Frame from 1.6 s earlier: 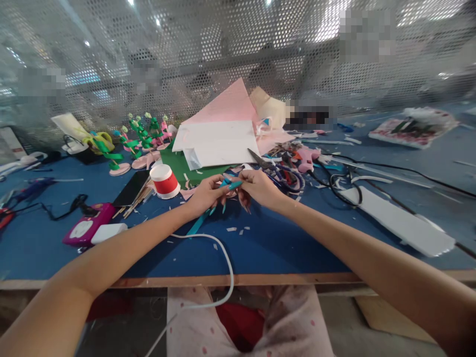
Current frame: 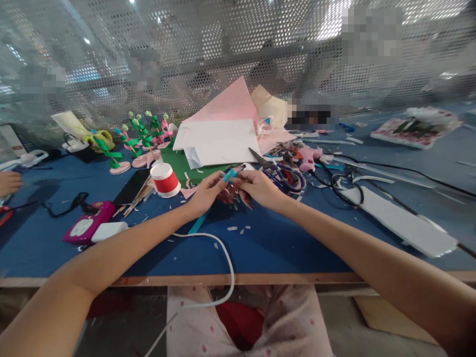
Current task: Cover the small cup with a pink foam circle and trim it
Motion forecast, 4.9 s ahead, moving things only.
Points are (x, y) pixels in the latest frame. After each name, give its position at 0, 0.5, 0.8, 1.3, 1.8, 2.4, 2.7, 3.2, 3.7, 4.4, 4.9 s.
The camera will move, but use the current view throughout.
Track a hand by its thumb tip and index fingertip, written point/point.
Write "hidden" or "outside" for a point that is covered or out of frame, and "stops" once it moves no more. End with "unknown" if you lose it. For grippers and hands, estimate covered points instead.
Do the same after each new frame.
teal foam strip on a thin stick: (228, 178) (232, 184) (232, 184) (223, 176) (225, 176) (216, 177) (217, 176) (230, 179) stops
left hand: (234, 180)/(230, 184) (238, 183)/(232, 182) (238, 184)/(230, 185) (229, 174)/(226, 185) (232, 174)/(225, 187) (221, 169)/(218, 185) (223, 170)/(219, 183) (234, 180)/(230, 176) (235, 183)/(233, 181) (233, 180)/(231, 179) (234, 181)/(231, 184)
right hand: (223, 181)/(239, 188) (226, 177)/(237, 185) (226, 175)/(236, 184) (230, 173)/(238, 185) (229, 174)/(238, 188) (236, 167)/(246, 185) (236, 165)/(246, 184) (232, 173)/(243, 187) (238, 162)/(246, 181) (233, 169)/(240, 185) (229, 177)/(240, 187)

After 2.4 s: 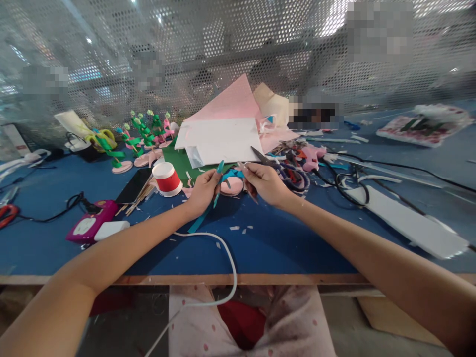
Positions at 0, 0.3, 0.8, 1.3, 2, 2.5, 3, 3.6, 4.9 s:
teal foam strip on a thin stick: (219, 176) (219, 175) (233, 178) (231, 176) (234, 179) (232, 179) (236, 182) stops
left hand: (224, 168)/(220, 184) (225, 169)/(221, 183) (237, 179)/(233, 175) (238, 182)/(235, 181) (236, 179)/(234, 178) (237, 180)/(234, 183) (237, 183)/(235, 183) (240, 186)/(233, 184) (240, 185)/(233, 183)
right hand: (239, 166)/(249, 184) (238, 164)/(248, 183) (235, 172)/(246, 186) (241, 161)/(248, 180) (236, 168)/(243, 184) (231, 176)/(242, 186) stops

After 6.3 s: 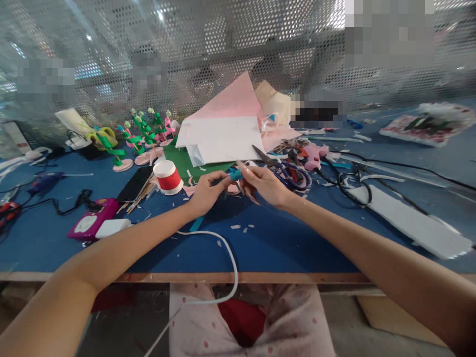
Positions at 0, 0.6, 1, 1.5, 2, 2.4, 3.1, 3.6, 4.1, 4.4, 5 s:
teal foam strip on a thin stick: (234, 176) (231, 175) (227, 176) (227, 176) (228, 184) (237, 184) (238, 197) (228, 191) (233, 185) (240, 189) (237, 183)
left hand: (237, 175)/(232, 187) (235, 177)/(233, 181) (237, 179)/(233, 177) (239, 184)/(234, 175) (246, 194)/(236, 177) (239, 182)/(235, 187) (243, 189)/(234, 196) (226, 170)/(224, 166) (237, 184)/(241, 167) (244, 197)/(250, 177) (238, 184)/(235, 170)
right hand: (239, 166)/(243, 184) (230, 182)/(243, 187) (229, 185)/(250, 187) (229, 183)/(237, 185) (232, 177)/(242, 187) (227, 202)/(248, 208) (231, 205)/(256, 210) (230, 192)/(243, 202) (231, 187)/(243, 197) (233, 187)/(244, 197) (234, 172)/(242, 185)

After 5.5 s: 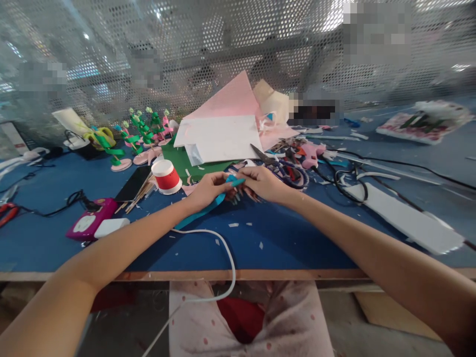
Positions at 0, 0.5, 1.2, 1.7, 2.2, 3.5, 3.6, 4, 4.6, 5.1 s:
teal foam strip on a thin stick: (233, 183) (231, 180) (227, 176) (230, 177) (230, 175) (231, 176) (229, 175) (220, 175) (232, 178) (231, 176)
left hand: (242, 185)/(235, 186) (240, 178)/(231, 183) (237, 170)/(229, 179) (238, 171)/(233, 186) (237, 173)/(230, 176) (237, 175)/(229, 178) (236, 174)/(228, 178) (227, 165)/(229, 175) (240, 177)/(232, 178) (237, 173)/(230, 181)

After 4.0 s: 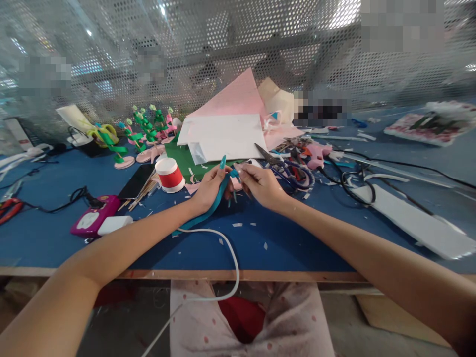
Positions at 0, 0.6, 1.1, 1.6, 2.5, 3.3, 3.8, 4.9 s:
teal foam strip on a thin stick: (223, 175) (236, 178) (234, 176) (236, 178) (229, 167) (237, 180) stops
left hand: (230, 164)/(232, 175) (244, 177)/(236, 177) (241, 173)/(233, 180) (242, 178)/(236, 188) (230, 166)/(232, 171) (236, 178)/(229, 167) (235, 178)/(227, 166) (235, 178)/(225, 165)
right hand: (236, 169)/(246, 184) (234, 176)/(244, 187) (234, 172)/(245, 185) (235, 174)/(246, 184) (232, 179)/(233, 181) (233, 185)/(233, 190) (236, 186)/(239, 195) (238, 179)/(251, 189)

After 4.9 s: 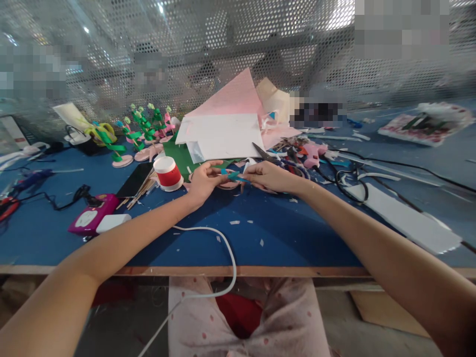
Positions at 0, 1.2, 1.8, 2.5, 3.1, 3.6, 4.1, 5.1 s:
left hand: (232, 177)/(223, 164) (233, 172)/(225, 172) (229, 172)/(225, 171) (230, 175)/(219, 162) (230, 172)/(222, 169) (233, 173)/(225, 172) (232, 168)/(222, 178) (227, 166)/(225, 162)

